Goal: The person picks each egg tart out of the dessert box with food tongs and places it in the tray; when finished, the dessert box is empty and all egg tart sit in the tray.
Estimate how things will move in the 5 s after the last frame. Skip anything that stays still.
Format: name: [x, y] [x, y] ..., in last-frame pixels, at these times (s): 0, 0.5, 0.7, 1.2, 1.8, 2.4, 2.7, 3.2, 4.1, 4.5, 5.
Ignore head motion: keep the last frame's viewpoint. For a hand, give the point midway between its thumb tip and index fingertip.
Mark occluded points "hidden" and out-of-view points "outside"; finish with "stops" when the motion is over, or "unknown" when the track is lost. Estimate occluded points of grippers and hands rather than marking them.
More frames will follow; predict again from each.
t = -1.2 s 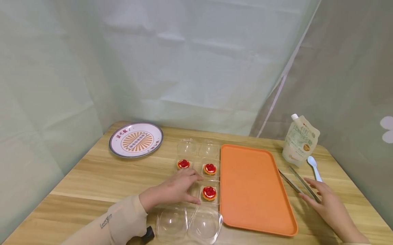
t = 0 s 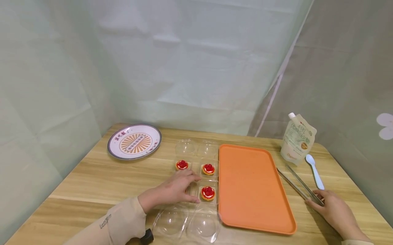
metal food tongs: [301, 186] [304, 188] [307, 187] [315, 179] [300, 179] [272, 186] [261, 192] [249, 194] [242, 193] stops
right hand: [303, 196] [308, 196] [311, 194] [319, 189] [307, 188] [274, 193] [263, 197] [248, 197] [240, 196] stops

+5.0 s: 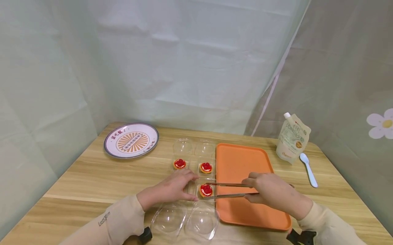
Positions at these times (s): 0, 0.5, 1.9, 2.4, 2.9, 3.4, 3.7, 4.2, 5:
metal food tongs: [241, 190] [241, 190] [277, 187] [284, 195] [286, 197] [277, 188] [263, 181] [234, 178] [213, 184]
egg tart with red topping: [206, 191] [205, 190] [237, 181] [244, 190] stops
left hand: [192, 190] [192, 189] [192, 189] [192, 189] [192, 188] [181, 183] [173, 184] [165, 185] [164, 187]
right hand: [237, 194] [237, 192] [271, 191] [278, 201] [279, 202] [274, 193] [261, 185] [231, 181] [210, 186]

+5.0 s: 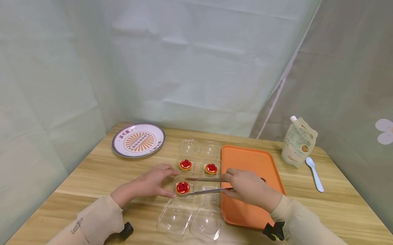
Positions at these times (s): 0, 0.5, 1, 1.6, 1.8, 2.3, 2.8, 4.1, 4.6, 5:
metal food tongs: [219, 185] [216, 186] [216, 185] [233, 176] [242, 175] [258, 178] [270, 188] [272, 194] [263, 184] [256, 176]
egg tart with red topping: [182, 188] [182, 188] [183, 187] [195, 174] [203, 172] [218, 174] [231, 182] [232, 192] stops
left hand: [170, 186] [170, 187] [170, 187] [170, 187] [170, 187] [170, 187] [170, 187] [171, 186] [176, 175] [189, 168]
right hand: [215, 187] [214, 188] [214, 187] [228, 178] [237, 178] [252, 181] [264, 191] [266, 197] [261, 187] [254, 180]

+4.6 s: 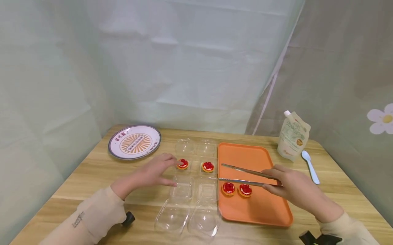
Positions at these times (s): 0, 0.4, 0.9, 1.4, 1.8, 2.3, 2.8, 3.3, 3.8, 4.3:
metal food tongs: [258, 179] [251, 172] [248, 166] [242, 163] [239, 162] [238, 162] [246, 160] [259, 161] [271, 167] [278, 174]
egg tart with red topping: [208, 167] [208, 167] [208, 167] [208, 167] [208, 167] [207, 166] [212, 161] [223, 160] [234, 164] [241, 171]
left hand: [172, 175] [185, 167] [196, 165] stops
right hand: [256, 182] [249, 175] [244, 168] [238, 164] [235, 163] [234, 164] [240, 162] [254, 164] [266, 169] [273, 177]

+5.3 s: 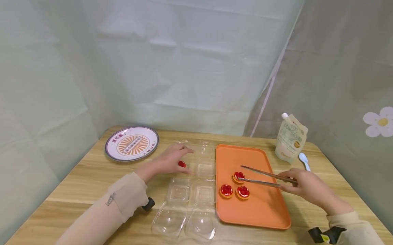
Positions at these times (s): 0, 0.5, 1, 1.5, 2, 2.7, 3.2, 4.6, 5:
metal food tongs: [275, 180] [259, 170] [233, 165] [213, 163] [207, 164] [206, 163] [212, 160] [254, 167] [257, 172]
egg tart with red topping: [181, 165] [181, 165] [181, 165] [181, 165] [181, 165] [180, 165] [183, 161] [220, 164] [224, 169]
left hand: [186, 162] [173, 159] [169, 162] stops
right hand: [272, 183] [258, 173] [231, 167] [209, 165] [204, 168] [202, 168] [206, 164] [247, 170] [251, 175]

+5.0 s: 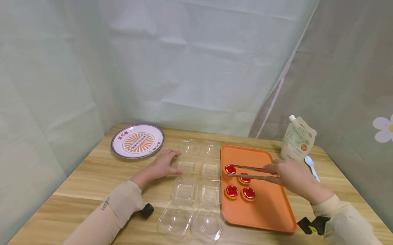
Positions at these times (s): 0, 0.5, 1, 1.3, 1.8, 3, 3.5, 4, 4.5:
metal food tongs: [264, 174] [261, 178] [260, 180] [259, 181] [262, 183] [294, 180] [300, 183] [303, 187] [304, 190]
right hand: [258, 177] [256, 181] [256, 184] [257, 186] [261, 185] [296, 189] [303, 192] [307, 195] [306, 198]

